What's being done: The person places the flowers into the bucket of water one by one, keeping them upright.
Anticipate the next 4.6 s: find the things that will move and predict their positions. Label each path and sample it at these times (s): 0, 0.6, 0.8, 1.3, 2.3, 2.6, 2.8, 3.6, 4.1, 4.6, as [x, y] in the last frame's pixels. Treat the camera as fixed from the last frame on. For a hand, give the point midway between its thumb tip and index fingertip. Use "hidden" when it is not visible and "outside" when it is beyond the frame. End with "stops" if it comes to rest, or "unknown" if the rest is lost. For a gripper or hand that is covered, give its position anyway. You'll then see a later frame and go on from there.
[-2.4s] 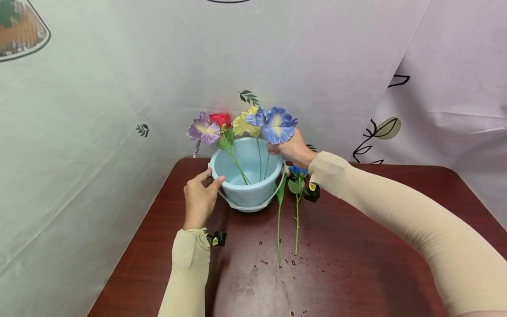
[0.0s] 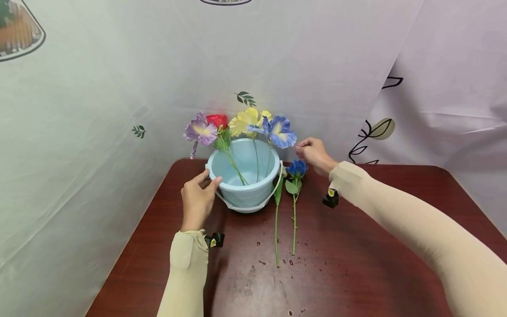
blue rose with leafy stem: [295, 188] [295, 188] [295, 188] [295, 188] [293, 190] [292, 189] [292, 189] [295, 190] [296, 183] [305, 172]
right hand: [294, 148] [300, 168] [299, 175] [296, 183] [292, 191] [290, 190] [290, 192] [293, 190] [295, 183] [304, 169]

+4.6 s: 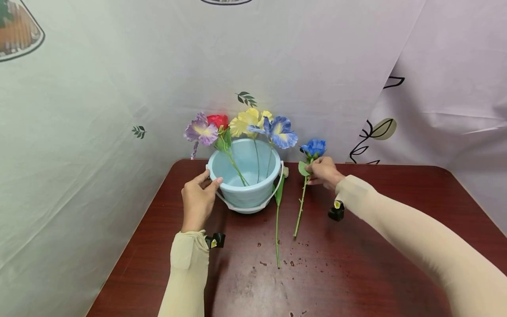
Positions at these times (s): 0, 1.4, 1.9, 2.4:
blue rose with leafy stem: [307, 173] [327, 131] [325, 113] [312, 98]
right hand: [305, 170] [329, 122] [329, 101] [315, 86]

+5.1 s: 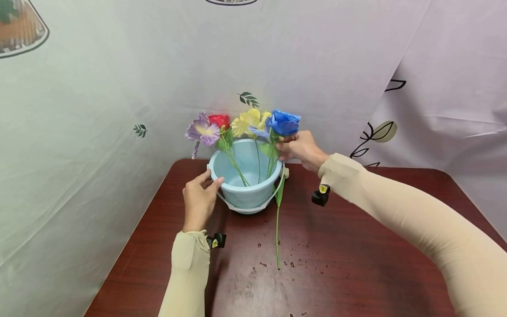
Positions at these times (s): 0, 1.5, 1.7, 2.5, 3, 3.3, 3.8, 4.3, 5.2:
right hand: [274, 146] [279, 149] [282, 149] [290, 155] [290, 165] [288, 173] [283, 191] [277, 204] [273, 209]

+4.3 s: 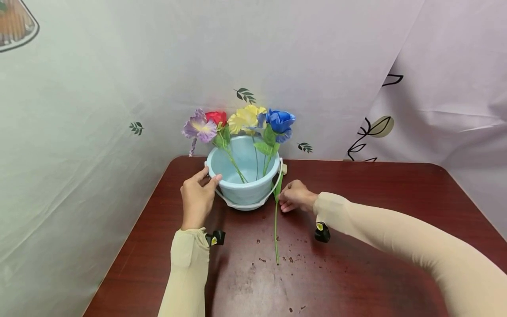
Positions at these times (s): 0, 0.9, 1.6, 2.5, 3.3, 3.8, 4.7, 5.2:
white tulip with long stem: [276, 207] [276, 207] [278, 207] [283, 206] [288, 203] [291, 196] [297, 181] [299, 172]
right hand: [275, 201] [271, 206] [274, 207] [279, 202] [284, 199] [289, 190] [293, 177] [296, 170]

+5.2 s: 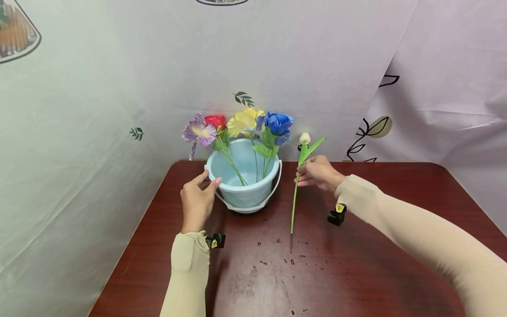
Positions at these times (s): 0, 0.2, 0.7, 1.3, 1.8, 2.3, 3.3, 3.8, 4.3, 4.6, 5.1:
white tulip with long stem: [298, 173] [299, 171] [300, 165] [303, 154] [304, 144] [301, 133] [294, 106] [287, 108] [280, 121] [277, 131] [274, 142]
right hand: [295, 171] [296, 168] [297, 161] [301, 150] [301, 140] [298, 129] [288, 104] [279, 112] [271, 126] [268, 135] [266, 147]

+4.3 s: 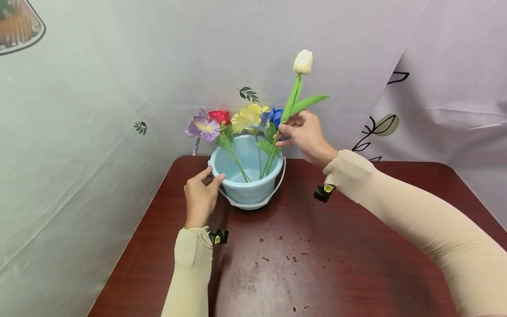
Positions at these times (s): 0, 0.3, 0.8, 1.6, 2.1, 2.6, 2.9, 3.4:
white tulip with long stem: [285, 118] [282, 128] [278, 139] [276, 147] [276, 149] [277, 149] [279, 149] hidden
right hand: [276, 122] [273, 131] [270, 144] [268, 155] [268, 159] [271, 160] [273, 160] unknown

